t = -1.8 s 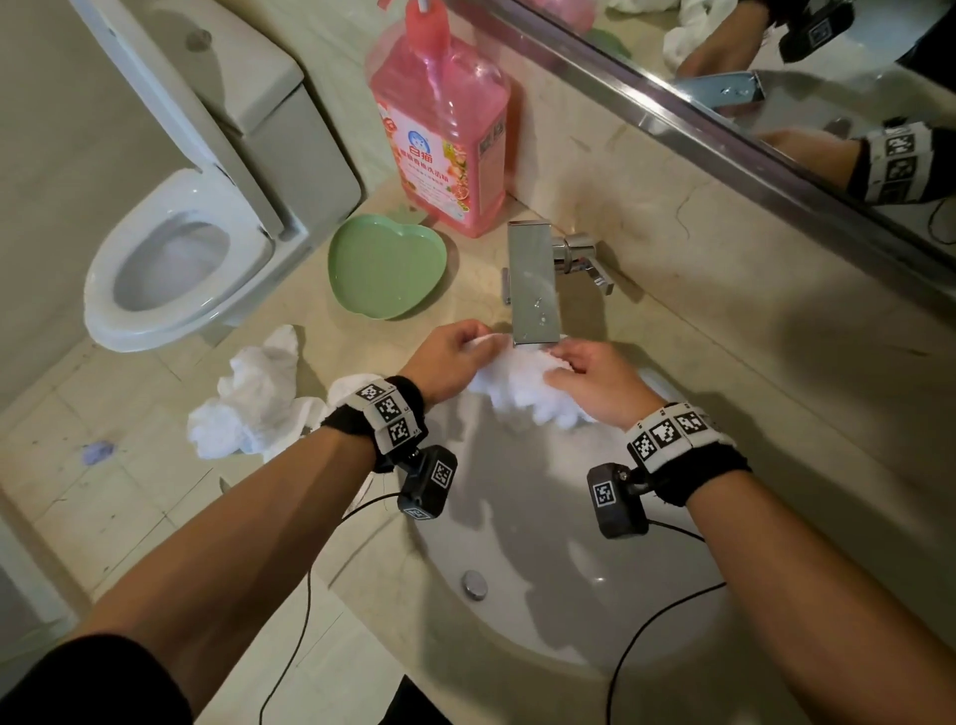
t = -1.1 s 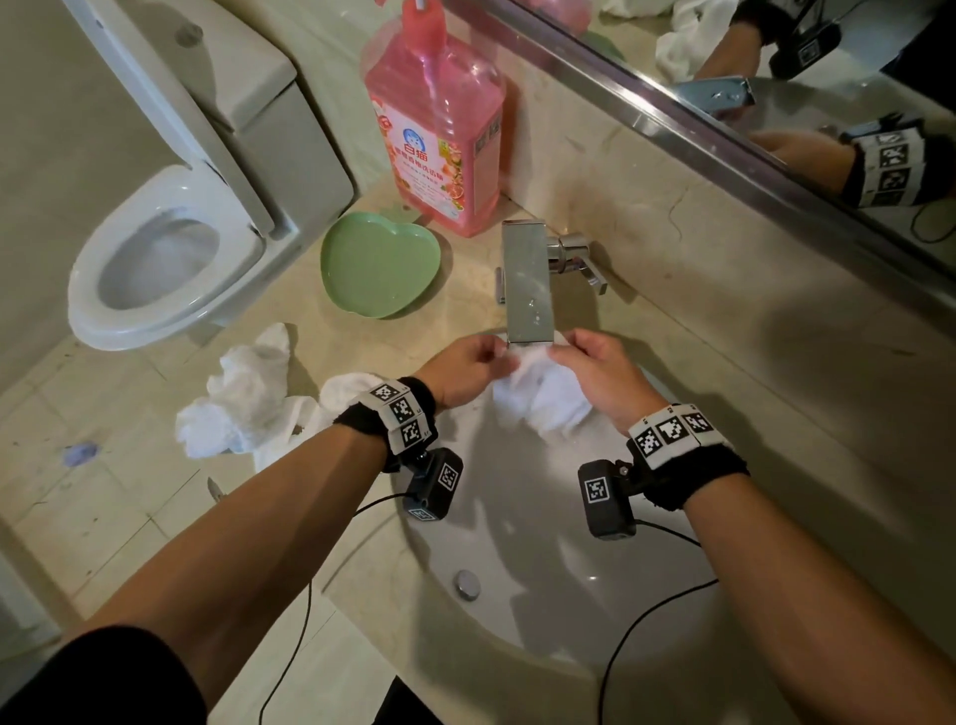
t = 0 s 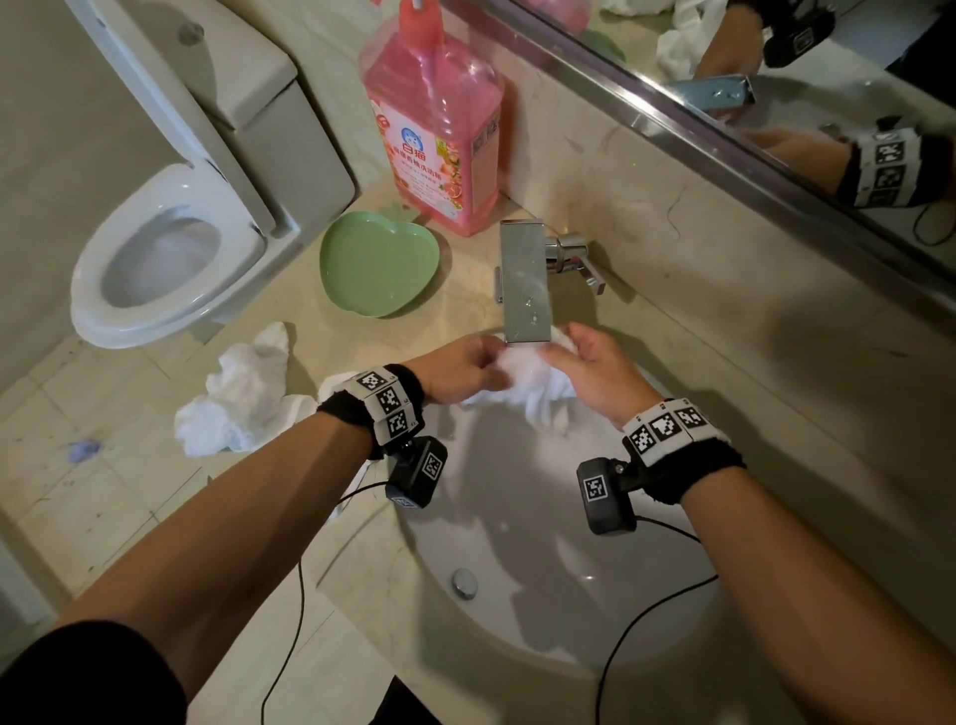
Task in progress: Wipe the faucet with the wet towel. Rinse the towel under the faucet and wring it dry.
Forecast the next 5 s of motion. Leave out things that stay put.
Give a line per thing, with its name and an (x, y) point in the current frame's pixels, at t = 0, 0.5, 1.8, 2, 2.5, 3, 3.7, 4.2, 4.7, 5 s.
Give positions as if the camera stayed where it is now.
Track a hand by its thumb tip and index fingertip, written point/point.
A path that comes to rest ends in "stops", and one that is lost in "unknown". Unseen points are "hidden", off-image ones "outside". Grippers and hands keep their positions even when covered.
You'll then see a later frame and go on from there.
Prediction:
white towel with red flower emblem: (532, 380) (535, 394) (497, 393) (506, 406) (510, 424) (514, 410) (511, 388) (553, 398) (533, 387) (481, 390)
left hand: (506, 377)/(512, 375) (526, 349)/(545, 342) (426, 328)/(426, 358) (474, 362)/(470, 388) (516, 392)/(512, 404) (470, 398)/(485, 363) (472, 349)/(466, 360) (523, 374)/(519, 374) (500, 341)/(504, 360) (456, 325)/(454, 348)
right hand: (533, 345)/(525, 338) (532, 362)/(537, 352) (559, 402)/(578, 381) (549, 394)/(545, 381) (513, 406)/(506, 370) (564, 409)/(522, 394) (579, 384)/(553, 378) (595, 369)/(582, 367) (581, 392)/(563, 368) (525, 359)/(514, 347)

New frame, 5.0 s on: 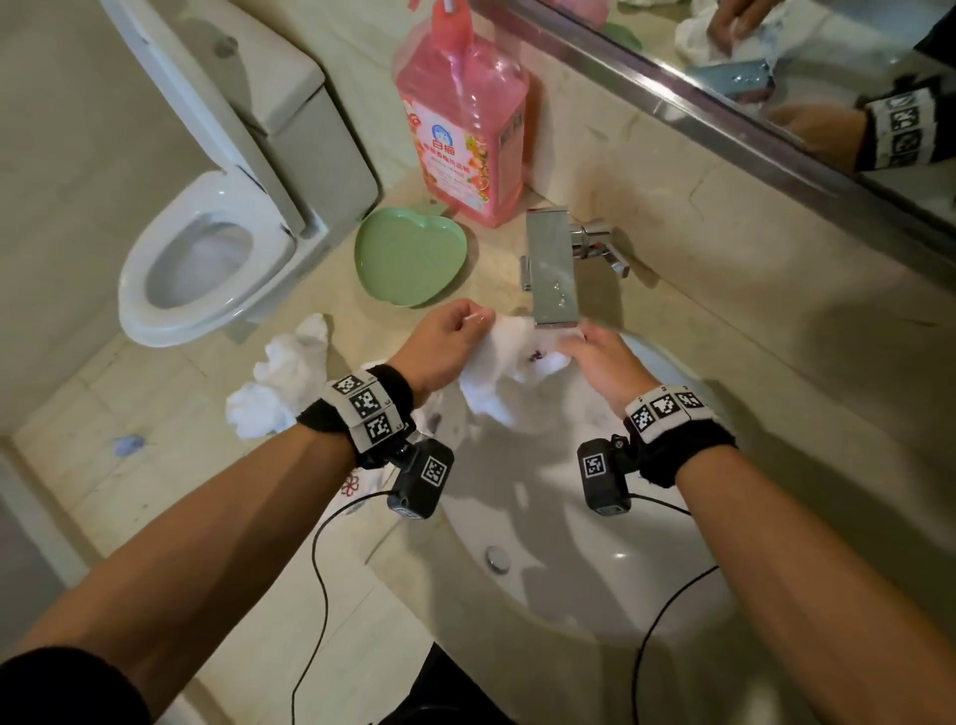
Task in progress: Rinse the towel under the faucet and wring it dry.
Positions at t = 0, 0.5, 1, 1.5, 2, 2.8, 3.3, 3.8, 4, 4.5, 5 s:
white towel with red flower emblem: (512, 372) (527, 371) (570, 365) (554, 359) (540, 380) (575, 365) (552, 364) (546, 360) (574, 362) (572, 355) (516, 361)
left hand: (489, 310)/(487, 332) (508, 363)/(495, 342) (548, 330)/(551, 304) (525, 383)/(523, 335) (519, 358)/(497, 325) (541, 321)/(541, 319) (513, 346)/(512, 329) (502, 338)/(510, 333) (531, 372)/(536, 340) (529, 333)/(516, 349) (487, 329)/(470, 356)
right hand: (554, 343)/(542, 332) (558, 328)/(556, 319) (591, 392)/(590, 357) (573, 329)/(572, 327) (563, 386)/(566, 366) (612, 380)/(606, 354) (583, 391)/(576, 345) (594, 351)/(582, 324) (616, 354)/(599, 328) (609, 360)/(605, 333) (557, 358)/(551, 332)

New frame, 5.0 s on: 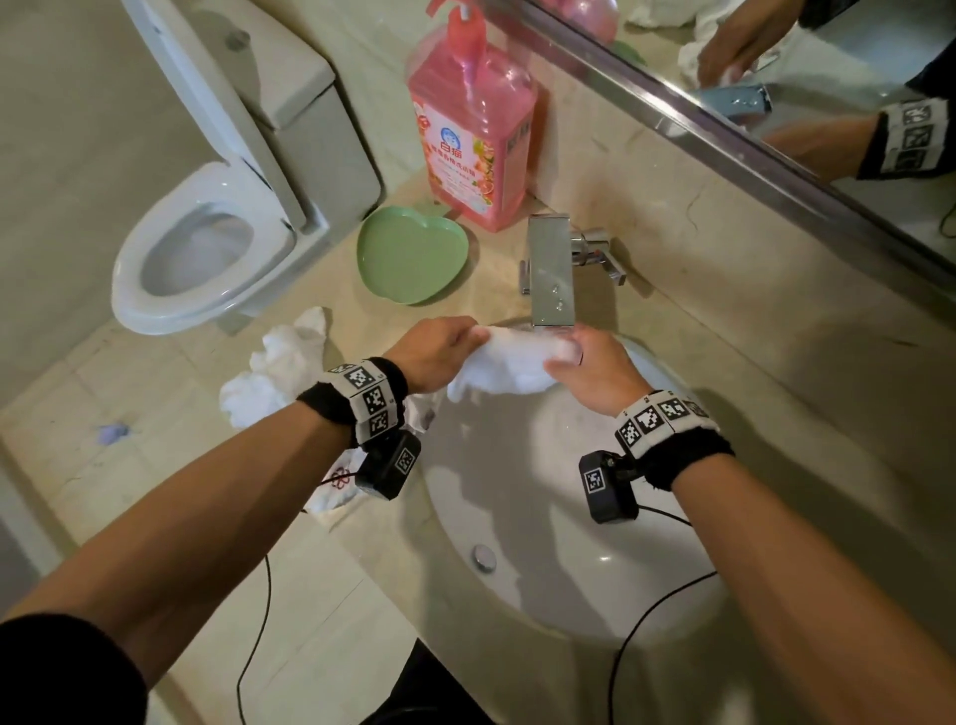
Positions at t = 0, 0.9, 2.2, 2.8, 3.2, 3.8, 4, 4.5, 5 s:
white towel with red flower emblem: (511, 362) (542, 364) (546, 363) (541, 361) (541, 362) (551, 363) (546, 357) (519, 365) (531, 368)
left hand: (484, 328)/(466, 355) (544, 344)/(538, 357) (520, 369)/(515, 363) (549, 395)/(532, 349) (534, 384)/(527, 352) (559, 392)/(554, 364) (545, 383)/(545, 348) (498, 369)/(498, 345) (505, 365)/(482, 327)
right hand: (551, 361)/(547, 335) (522, 376)/(546, 325) (535, 388)/(547, 369) (552, 384)/(548, 351) (551, 389)/(563, 335) (560, 386)/(566, 370) (552, 377)/(566, 368) (538, 381)/(547, 357) (556, 354)/(562, 347)

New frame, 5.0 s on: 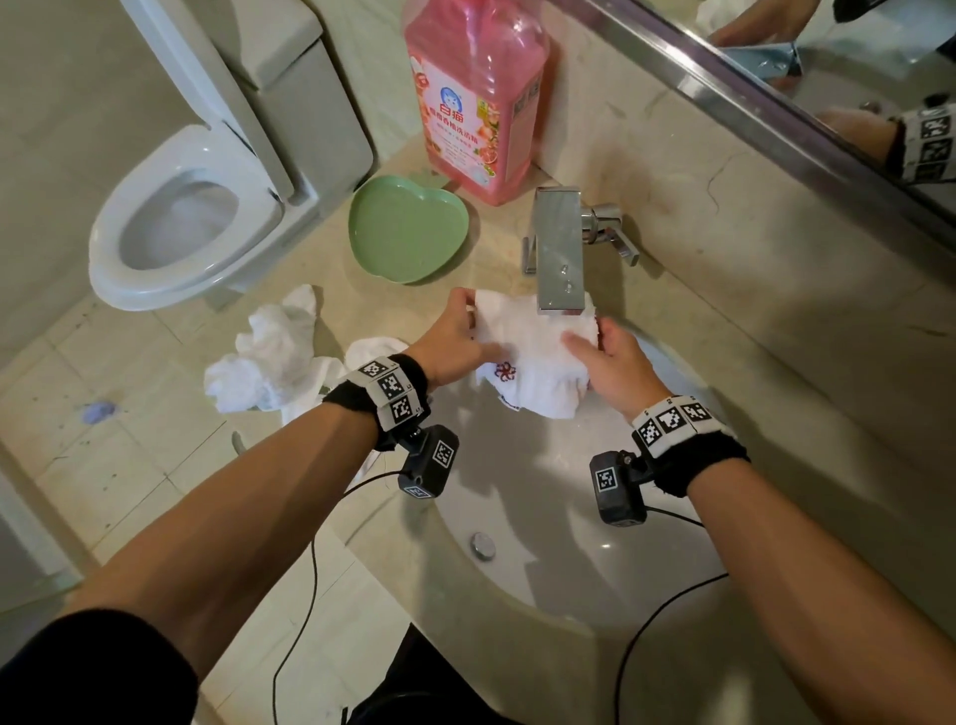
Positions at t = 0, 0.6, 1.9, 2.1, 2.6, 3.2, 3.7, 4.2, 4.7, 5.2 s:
white towel with red flower emblem: (535, 353) (547, 354) (548, 339) (558, 343) (551, 343) (553, 339) (529, 352) (534, 359) (552, 350) (534, 353)
left hand: (507, 350)/(483, 309) (516, 359)/(508, 310) (553, 381)/(549, 345) (536, 355)/(534, 326) (524, 333)/(523, 333) (553, 349)/(550, 327) (535, 371)/(533, 327) (518, 343)/(511, 330) (535, 316)/(512, 309) (517, 348)/(525, 333)
right hand: (561, 338)/(567, 330) (609, 357)/(578, 339) (572, 348)/(566, 322) (555, 375)/(568, 326) (549, 358)/(553, 342) (559, 354)/(558, 341) (532, 374)/(528, 330) (540, 374)/(536, 331) (567, 331)/(589, 328) (545, 355)/(540, 323)

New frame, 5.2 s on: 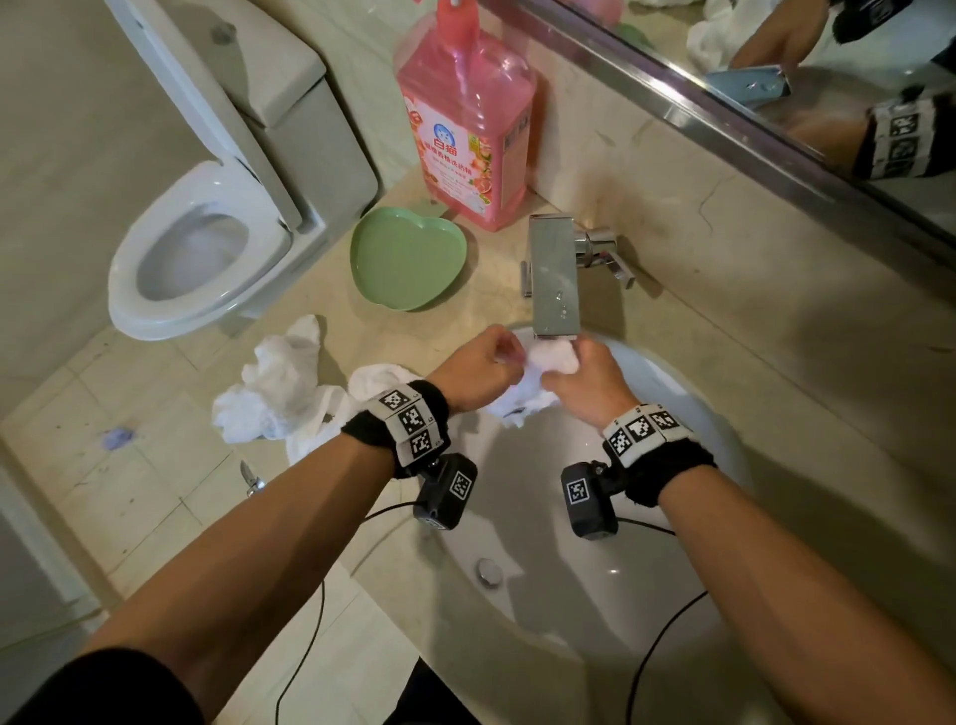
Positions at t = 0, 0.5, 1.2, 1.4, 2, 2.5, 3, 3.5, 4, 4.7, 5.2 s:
white towel with red flower emblem: (535, 377) (556, 372) (553, 365) (557, 371) (540, 377) (537, 359) (544, 375) (543, 389) (553, 379) (554, 371) (557, 360)
left hand: (517, 372)/(524, 357) (533, 388)/(539, 351) (539, 367)/(534, 360) (553, 369)/(548, 364) (535, 386)/(531, 361) (523, 376)/(507, 362) (529, 347)/(532, 327) (514, 383)/(532, 363) (550, 408)/(533, 351) (541, 401)/(535, 373) (532, 345)/(530, 356)
right hand: (546, 378)/(540, 346) (559, 386)/(563, 366) (547, 394)/(554, 382) (570, 390)/(567, 376) (560, 387)/(551, 343) (533, 385)/(547, 350) (550, 379)/(550, 355) (588, 388)/(560, 368) (594, 376)/(555, 359) (571, 386)/(564, 354) (537, 383)/(552, 357)

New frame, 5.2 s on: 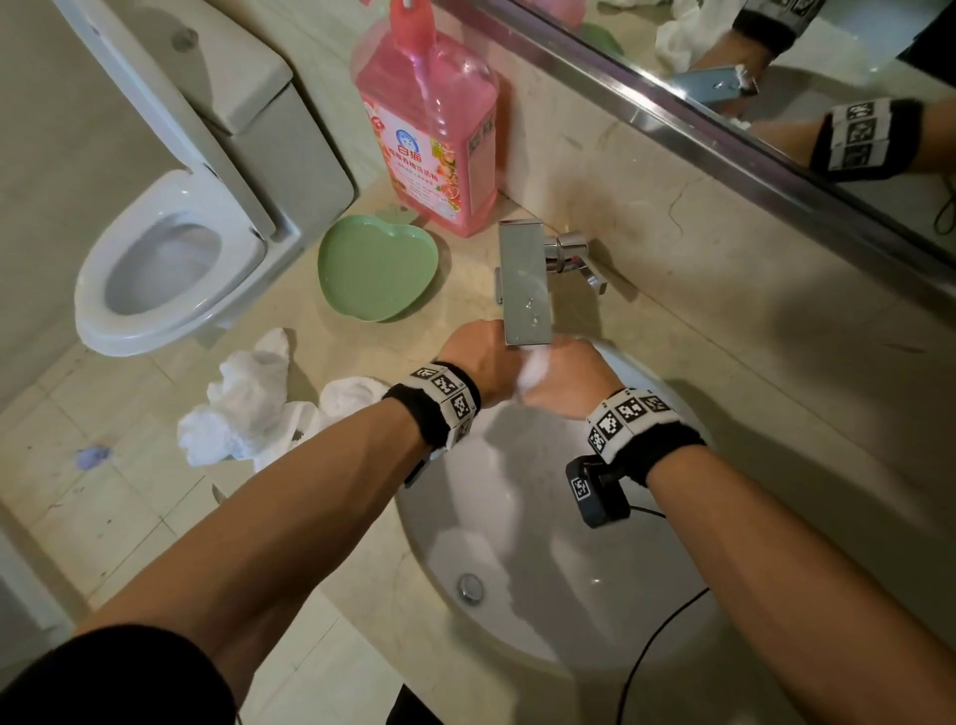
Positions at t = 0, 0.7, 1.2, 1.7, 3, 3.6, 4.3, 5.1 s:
white towel with red flower emblem: (533, 368) (536, 369) (524, 392) (526, 389) (539, 371) (541, 374) (527, 376) (509, 381)
left hand: (507, 353)/(504, 365) (538, 387)/(544, 347) (517, 388)/(515, 356) (511, 368)/(483, 371) (529, 411)/(533, 376) (532, 359)/(527, 359) (551, 396)/(534, 355) (496, 372)/(506, 347)
right hand: (513, 392)/(529, 364) (527, 389)/(543, 366) (537, 389)/(520, 358) (519, 379)/(534, 356) (560, 389)/(549, 362) (527, 400)/(537, 389) (533, 396)/(514, 359) (517, 397)/(522, 360)

